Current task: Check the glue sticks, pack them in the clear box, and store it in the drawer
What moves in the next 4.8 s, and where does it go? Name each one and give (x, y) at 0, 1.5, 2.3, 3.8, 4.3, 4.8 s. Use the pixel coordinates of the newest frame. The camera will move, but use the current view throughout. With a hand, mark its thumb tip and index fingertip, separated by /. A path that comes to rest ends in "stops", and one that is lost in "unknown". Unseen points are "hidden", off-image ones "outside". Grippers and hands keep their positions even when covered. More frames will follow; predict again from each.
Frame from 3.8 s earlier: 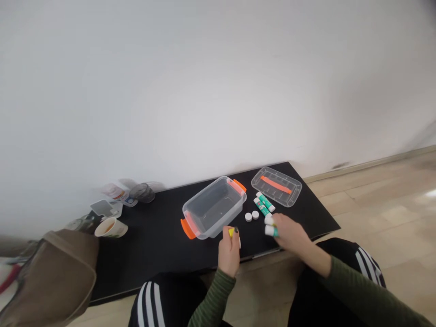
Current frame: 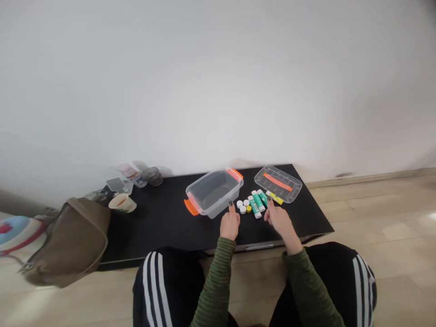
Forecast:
yellow glue stick: (275, 197) (281, 199) (271, 199) (251, 218) (249, 221) (233, 220)
yellow glue stick cap: (249, 209) (305, 199) (295, 201) (263, 216) (260, 220) (240, 212)
left hand: (231, 205)/(239, 226) (278, 201)/(280, 199) (270, 203)/(272, 195) (248, 220)/(243, 217) (247, 226)/(241, 223) (231, 227)/(230, 226)
right hand: (266, 206)/(265, 221) (302, 203)/(306, 201) (293, 205)/(294, 198) (263, 220)/(260, 212) (260, 223)/(257, 217) (253, 221)/(251, 214)

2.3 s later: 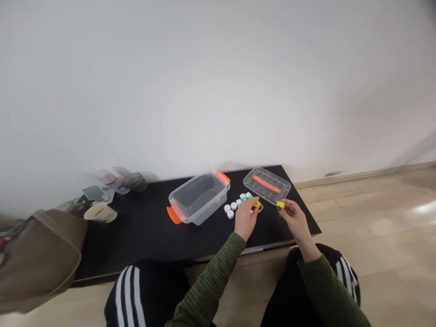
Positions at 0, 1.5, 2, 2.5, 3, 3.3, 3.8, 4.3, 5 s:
yellow glue stick: (257, 204) (236, 225) (234, 229) (219, 227) (215, 220) (217, 216) stops
yellow glue stick cap: (281, 205) (248, 222) (246, 227) (226, 218) (219, 212) (220, 208) stops
white glue stick cap: (230, 214) (230, 214) (230, 214) (230, 214) (230, 214) (230, 214) (241, 210) (264, 204) (271, 206)
left hand: (257, 208)/(259, 199) (232, 227)/(229, 223) (232, 234)/(226, 230) (217, 235)/(216, 233) (215, 224)/(214, 226) (217, 221)/(216, 222) (217, 220)/(214, 218) (252, 214)/(252, 208) (266, 207)/(261, 203)
right hand: (279, 209)/(281, 201) (248, 227)/(247, 217) (246, 230)/(244, 223) (240, 227)/(238, 219) (232, 217)/(232, 215) (231, 217)/(232, 216) (241, 213)/(242, 205) (265, 206)/(267, 200) (271, 208)/(273, 202)

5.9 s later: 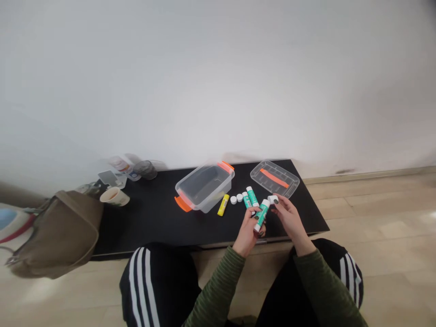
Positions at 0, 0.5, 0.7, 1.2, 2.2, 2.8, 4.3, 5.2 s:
green and white glue stick: (262, 216) (255, 221) (254, 223) (251, 226) (245, 224) (220, 209) (227, 201) (225, 203)
green and white glue stick: (253, 197) (253, 197) (253, 197) (253, 197) (253, 197) (253, 197) (253, 197) (261, 193)
white glue stick cap: (273, 199) (264, 208) (262, 210) (258, 212) (250, 214) (222, 200) (229, 195) (230, 195)
white glue stick cap: (239, 197) (239, 197) (239, 197) (239, 197) (239, 197) (239, 197) (243, 196) (277, 197)
left hand: (260, 219)/(259, 212) (254, 224)/(252, 217) (252, 224)/(250, 219) (250, 225)/(247, 222) (246, 228)/(244, 222) (222, 215)/(220, 210) (229, 210)/(225, 199) (264, 199)/(258, 194)
right hand: (276, 201)/(274, 195) (267, 209)/(262, 202) (265, 211)/(260, 205) (262, 213)/(256, 206) (251, 215)/(248, 209) (247, 212)/(245, 208) (245, 200)/(244, 194) (279, 198)/(280, 196)

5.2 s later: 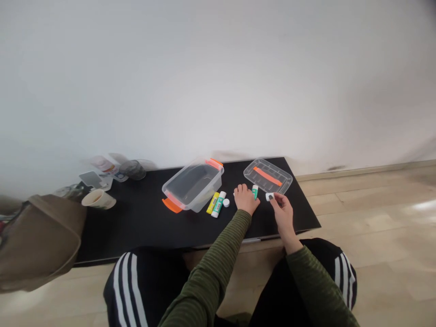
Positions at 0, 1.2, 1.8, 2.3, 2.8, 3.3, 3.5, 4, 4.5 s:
green and white glue stick: (254, 193) (246, 213) (236, 221) (232, 223) (225, 224) (206, 221) (206, 220) (223, 206) (225, 204)
white glue stick cap: (270, 196) (260, 205) (250, 214) (245, 215) (237, 217) (214, 208) (215, 207) (228, 198) (228, 197)
white glue stick cap: (226, 203) (226, 203) (226, 203) (226, 203) (226, 203) (225, 202) (225, 203) (245, 198) (254, 202)
left hand: (257, 199)/(251, 194) (246, 220)/(245, 213) (239, 228)/(238, 220) (235, 229)/(234, 222) (227, 230)/(228, 224) (212, 226)/(208, 222) (211, 224)/(208, 221) (225, 210)/(225, 208) (228, 211)/(232, 204)
right hand: (272, 197)/(273, 195) (264, 207)/(263, 198) (253, 217)/(251, 207) (248, 219)/(247, 209) (241, 220)/(239, 211) (228, 204)/(225, 199) (227, 204)/(224, 202) (248, 200)/(251, 194) (256, 204)/(259, 199)

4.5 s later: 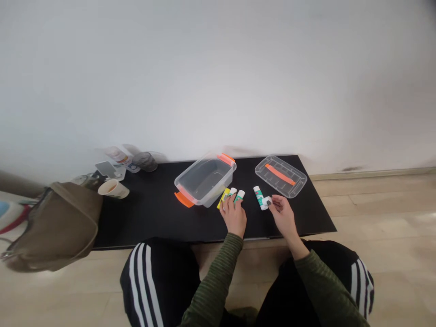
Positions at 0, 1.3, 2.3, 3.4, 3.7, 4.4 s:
green and white glue stick: (260, 198) (261, 205) (260, 213) (257, 214) (259, 210) (257, 207)
white glue stick cap: (268, 201) (279, 199) (266, 206) (263, 209) (265, 205) (265, 196)
left hand: (240, 208)/(244, 201) (256, 212)/(258, 211) (253, 220)/(255, 218) (251, 221)/(254, 223) (253, 219)/(254, 221) (187, 195)/(185, 190)
right hand: (270, 203)/(272, 197) (283, 200)/(282, 196) (270, 207)/(268, 203) (264, 207)/(265, 207) (257, 211)/(259, 208) (258, 203)/(259, 202)

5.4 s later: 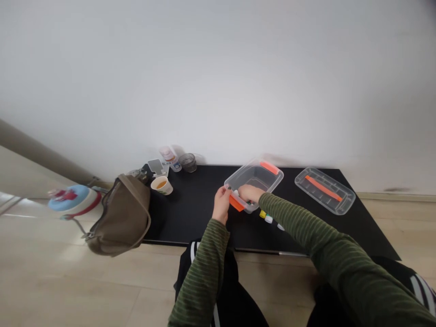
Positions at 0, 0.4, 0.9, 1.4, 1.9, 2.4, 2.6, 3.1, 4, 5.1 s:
green and white glue stick: (269, 218) (269, 218) (269, 218) (269, 218) (269, 218) (269, 218) (269, 218) (269, 218) (271, 210) (254, 177)
green and white glue stick: (280, 226) (280, 226) (280, 226) (286, 218) (276, 179) (248, 194) stops
green and white glue stick: (262, 205) (246, 201) stops
white glue stick cap: (275, 199) (275, 199) (275, 199) (275, 199) (275, 199) (275, 199) (275, 199) (275, 199) (275, 201) (251, 165)
white glue stick cap: (289, 205) (289, 205) (289, 205) (289, 206) (278, 167) (242, 188) stops
right hand: (243, 204)/(241, 202) (243, 201)/(240, 200) (287, 208)/(291, 213) (284, 215)/(289, 220) (274, 184)/(276, 180) (250, 199)/(249, 193) (249, 200)/(248, 195) (263, 178)/(261, 177) (272, 206)/(277, 207) (254, 177)/(256, 173)

